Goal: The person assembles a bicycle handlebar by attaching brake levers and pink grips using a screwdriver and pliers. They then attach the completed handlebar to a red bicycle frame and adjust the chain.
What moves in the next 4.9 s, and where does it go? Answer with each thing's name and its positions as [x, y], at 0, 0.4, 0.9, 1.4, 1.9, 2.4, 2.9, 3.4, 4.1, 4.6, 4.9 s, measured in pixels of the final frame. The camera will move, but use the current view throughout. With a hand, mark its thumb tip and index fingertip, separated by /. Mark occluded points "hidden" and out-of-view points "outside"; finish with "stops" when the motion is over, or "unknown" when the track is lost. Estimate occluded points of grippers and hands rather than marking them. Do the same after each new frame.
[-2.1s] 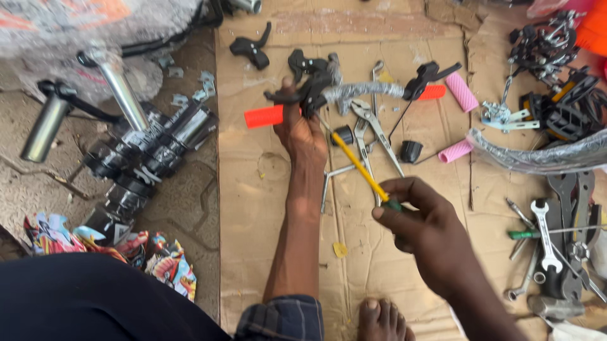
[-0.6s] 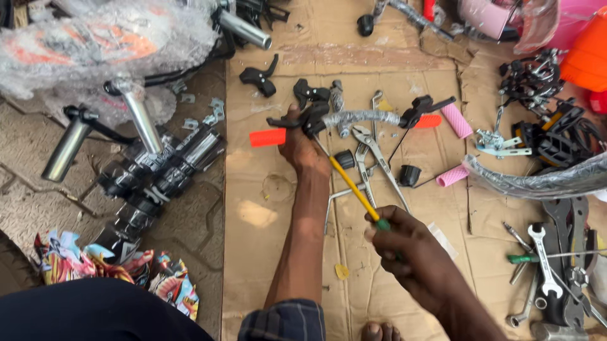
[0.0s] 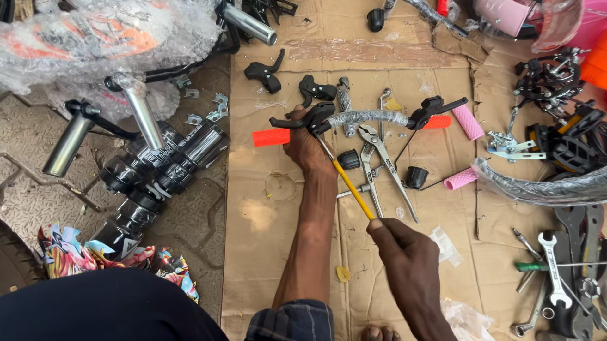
yellow screwdriver with green handle: [356, 193] [353, 198] [354, 195] [353, 193] [351, 196] [387, 236] stops
handlebar with red grips and brake levers: [355, 117] [355, 117] [357, 118] [357, 118] [359, 117] [359, 107] [378, 143] [431, 137] outside outside outside
left hand: [300, 111]/[299, 110] [301, 110]/[300, 110] [297, 109]/[299, 112] [298, 110]/[298, 111] [296, 110]/[297, 111] [291, 89]/[298, 92] [279, 64]/[305, 77] [338, 75]/[294, 71] [330, 128]/[315, 123] [316, 125]/[311, 124] [313, 121]/[308, 123]
right hand: [375, 226]/[371, 232] [385, 223]/[367, 230] [373, 234]/[378, 215] [372, 225]/[370, 230] [383, 218]/[369, 228] [408, 258]/[418, 250] [447, 225]/[473, 216] [466, 252]/[493, 250] outside [514, 169]/[554, 160] [396, 8]/outside

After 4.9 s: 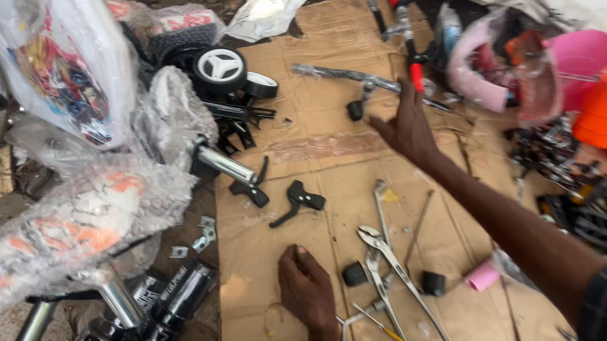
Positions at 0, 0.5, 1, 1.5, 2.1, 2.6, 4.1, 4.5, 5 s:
black handlebar with stem in plastic wrap: [370, 81] [376, 52] [374, 148] [352, 220] [342, 211] [364, 209] [326, 233] [310, 225] [311, 228]
strip of clear plastic wrap: hidden hidden hidden hidden hidden hidden [383, 211] outside [376, 288]
left hand: [300, 247]/[296, 247] [303, 243]/[296, 243] [328, 202]/[320, 180] [394, 192]/[388, 211] [376, 200]/[384, 209] [419, 203]/[406, 200] [350, 192]/[342, 234] [312, 174]/[319, 218] [313, 180]/[316, 221]
right hand: [369, 117]/[399, 81] [393, 70]/[388, 70] [502, 135]/[485, 139] [467, 303]/[446, 264] [380, 250]/[390, 247] [394, 243]/[396, 237] [391, 208]/[379, 199] outside [384, 275]/[396, 248]

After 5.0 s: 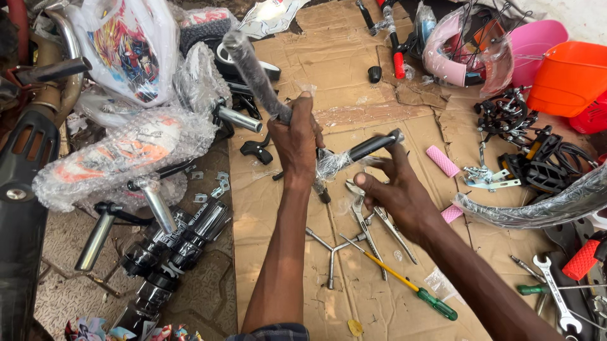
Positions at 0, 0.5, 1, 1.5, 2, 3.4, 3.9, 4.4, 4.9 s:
black handlebar with stem in plastic wrap: [306, 150] [319, 156] [307, 154] [297, 144] [300, 146] [325, 146] [318, 142] [337, 138] [336, 130]
strip of clear plastic wrap: [355, 184] [345, 160] [332, 175] [334, 210] [336, 241] stops
crumpled clear plastic wrap: hidden hidden hidden hidden hidden [347, 155] [380, 149] hidden hidden
left hand: [306, 95]/[309, 128] [339, 113]/[326, 143] [306, 101]/[309, 115] [284, 98]/[293, 121] [289, 91]/[300, 111] [343, 111]/[351, 114] [329, 96]/[332, 92] [360, 95]/[354, 100] [357, 90]/[354, 97]
right hand: [361, 176]/[371, 161] [351, 151]/[347, 151] [334, 198]/[331, 202] [345, 186]/[355, 161] [341, 190]/[332, 183] [361, 151]/[352, 146] [387, 144]/[381, 132] [371, 150]/[372, 147] [363, 208]/[363, 186]

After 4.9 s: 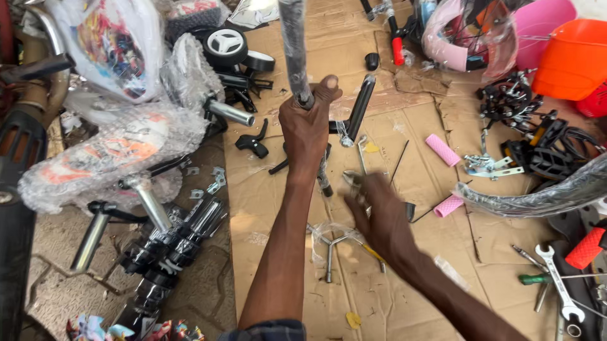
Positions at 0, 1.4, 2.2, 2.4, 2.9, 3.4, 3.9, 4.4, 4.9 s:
black handlebar with stem in plastic wrap: [316, 126] [311, 135] [322, 146] [328, 140] [328, 136] [321, 166] [328, 181] [330, 188] [328, 188]
crumpled clear plastic wrap: hidden [327, 171] [355, 138] [376, 145] [389, 214] [367, 225] stops
left hand: [333, 86]/[334, 92] [319, 92]/[330, 100] [345, 122]/[352, 97] [352, 118]/[363, 104] [347, 98]/[352, 120] [367, 154]/[346, 165] [346, 187]/[327, 185] [342, 194]/[324, 172] [333, 197]/[317, 162]
right hand: [347, 204]/[347, 182] [340, 163]/[334, 164] [338, 144]/[339, 146] [370, 150]/[369, 155] [409, 214]/[395, 203] [457, 144]/[474, 89] [398, 170]/[409, 173] [344, 196]/[350, 189] [346, 203]/[334, 169]

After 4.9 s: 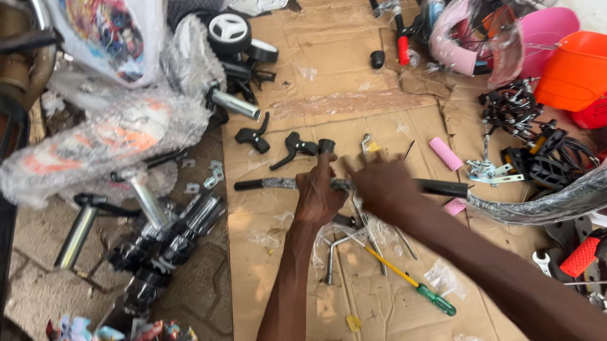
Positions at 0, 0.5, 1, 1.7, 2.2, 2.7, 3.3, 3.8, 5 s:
black handlebar with stem in plastic wrap: [343, 185] [335, 186] [336, 197] [338, 155] [322, 182] [324, 170] [323, 161] [327, 155] [327, 151]
black brake lever: [297, 147] [297, 147] [297, 147] [297, 147] [297, 147] [269, 96] [347, 106] [461, 138] [443, 110]
black brake lever: [253, 136] [253, 136] [253, 136] [253, 136] [253, 136] [253, 136] [336, 121] [404, 182] [404, 182]
left hand: [348, 194]/[333, 157] [290, 164]/[286, 172] [323, 172]/[308, 197] [379, 181]/[360, 143] [358, 177]/[345, 183] [354, 181]/[347, 170] [349, 161]/[345, 159] [383, 156]/[370, 139] [425, 138]/[400, 139]
right hand: [362, 201]/[352, 165] [407, 195]/[421, 196] [401, 205]/[416, 213] [376, 154]/[374, 141] [310, 141]/[305, 122] [271, 108]/[260, 93] [342, 129]/[347, 103] [463, 149]/[476, 143] [436, 140]/[445, 136]

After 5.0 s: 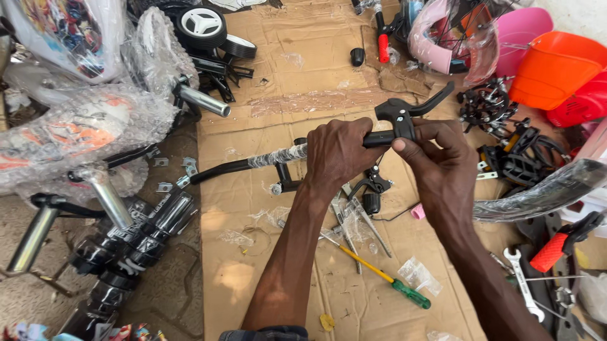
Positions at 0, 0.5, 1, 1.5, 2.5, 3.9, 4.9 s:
black handlebar with stem in plastic wrap: [289, 154] [290, 155] [293, 153] [295, 158] [293, 157] [276, 159] [282, 160]
black brake lever: [401, 114] [413, 115] [416, 116] [421, 131] [416, 128] [394, 128] [387, 131]
large flat steel wrench: [536, 256] [536, 256] [536, 256] [536, 256] outside [508, 128] [416, 137]
left hand: [387, 141]/[362, 143] [403, 155]/[402, 105] [401, 148]/[405, 105] [419, 158]/[411, 121] [409, 151]/[412, 114] [396, 151]/[386, 117] [369, 155]/[350, 137]
right hand: [394, 145]/[404, 140] [395, 147]/[407, 146] [411, 161]/[420, 146] [557, 302]/[588, 310] [556, 321]/[571, 319] [482, 172]/[468, 162] [434, 174]/[424, 159]

